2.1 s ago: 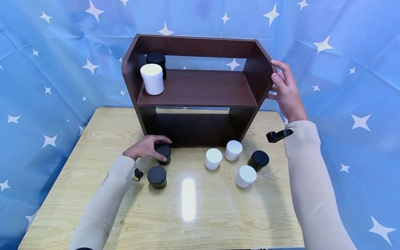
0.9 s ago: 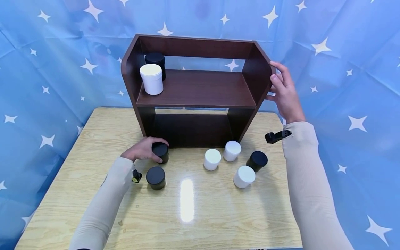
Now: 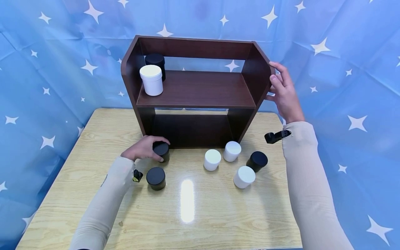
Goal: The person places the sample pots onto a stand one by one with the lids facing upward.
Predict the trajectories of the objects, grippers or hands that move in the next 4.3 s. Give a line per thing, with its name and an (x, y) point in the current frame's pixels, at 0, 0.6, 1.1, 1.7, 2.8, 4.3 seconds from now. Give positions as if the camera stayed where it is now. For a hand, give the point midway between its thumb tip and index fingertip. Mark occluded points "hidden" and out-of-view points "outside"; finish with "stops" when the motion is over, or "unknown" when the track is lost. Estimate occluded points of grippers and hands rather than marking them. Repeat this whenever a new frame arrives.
black sample pot: (161, 151) (160, 149) (161, 148) (159, 146) (163, 138) (165, 121)
left hand: (171, 153) (171, 150) (173, 148) (172, 146) (177, 139) (177, 114)

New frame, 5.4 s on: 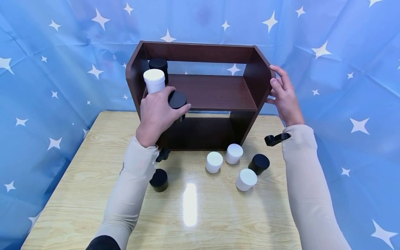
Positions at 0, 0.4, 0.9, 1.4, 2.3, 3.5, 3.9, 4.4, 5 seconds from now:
black sample pot: (177, 105) (179, 102) (179, 97) (182, 91) (188, 85) (186, 76) (185, 73) (184, 72) hidden
left hand: (186, 98) (187, 94) (187, 89) (191, 84) (196, 77) (192, 69) (189, 68) (189, 64) (189, 62)

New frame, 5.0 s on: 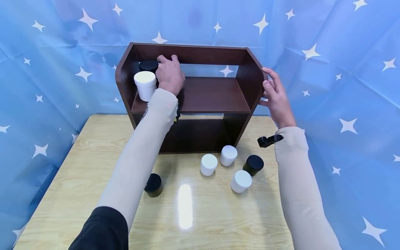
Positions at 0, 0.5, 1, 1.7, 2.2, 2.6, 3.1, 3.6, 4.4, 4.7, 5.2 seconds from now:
left hand: (182, 64) (189, 47) (212, 34) (204, 88) (196, 112) (188, 126) (175, 141) (166, 154) (159, 178) (160, 183) (161, 185)

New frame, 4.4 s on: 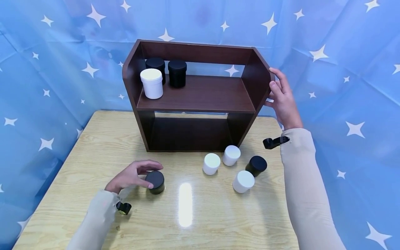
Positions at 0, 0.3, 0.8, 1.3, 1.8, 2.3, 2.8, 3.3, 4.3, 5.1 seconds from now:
black sample pot: (155, 182) (155, 182) (155, 182) (156, 182) (157, 175) (160, 168) (162, 157) (163, 138) (169, 105) (176, 96)
left hand: (162, 176) (163, 180) (164, 182) (165, 181) (166, 173) (169, 166) (171, 153) (174, 133) (178, 96) (182, 90)

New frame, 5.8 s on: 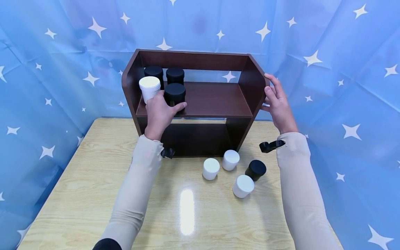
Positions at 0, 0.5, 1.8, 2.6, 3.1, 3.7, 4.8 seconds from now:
left hand: (181, 99) (180, 92) (179, 89) (164, 89) (125, 69) (133, 71) (134, 72)
right hand: (270, 81) (270, 81) (270, 81) (270, 81) (271, 81) (270, 81) (264, 123)

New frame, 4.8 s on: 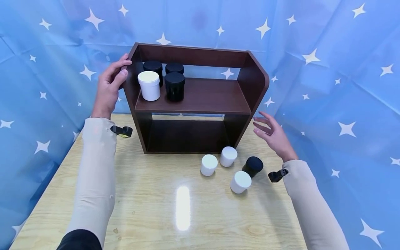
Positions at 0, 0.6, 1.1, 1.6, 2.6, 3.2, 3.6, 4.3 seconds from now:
right hand: (262, 120) (260, 145) (258, 157) (254, 163) (254, 163) (254, 163) (254, 160) (254, 156)

